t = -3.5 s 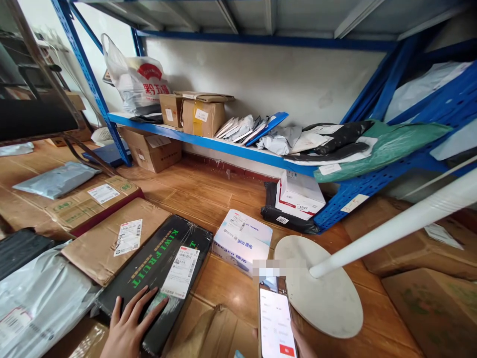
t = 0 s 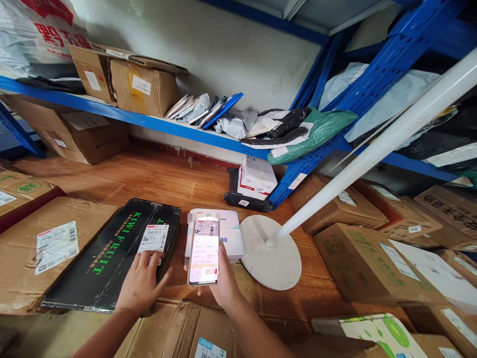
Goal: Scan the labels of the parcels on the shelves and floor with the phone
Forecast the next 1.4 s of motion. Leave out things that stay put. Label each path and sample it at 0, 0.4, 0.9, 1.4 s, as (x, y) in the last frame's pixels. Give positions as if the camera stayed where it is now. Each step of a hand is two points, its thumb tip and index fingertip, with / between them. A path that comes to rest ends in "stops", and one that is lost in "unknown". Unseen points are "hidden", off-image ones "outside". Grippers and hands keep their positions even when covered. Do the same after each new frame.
smartphone: (204, 250) (202, 255) (202, 261) (202, 261)
right hand: (220, 243)/(208, 234) (209, 259)/(207, 236) (203, 289)/(206, 245) (203, 290)/(207, 246)

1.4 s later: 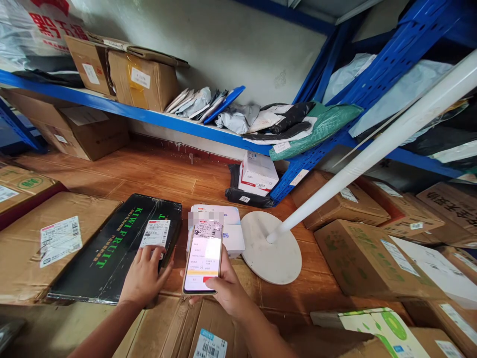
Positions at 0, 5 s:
smartphone: (203, 256) outside
right hand: (205, 284)/(209, 240) outside

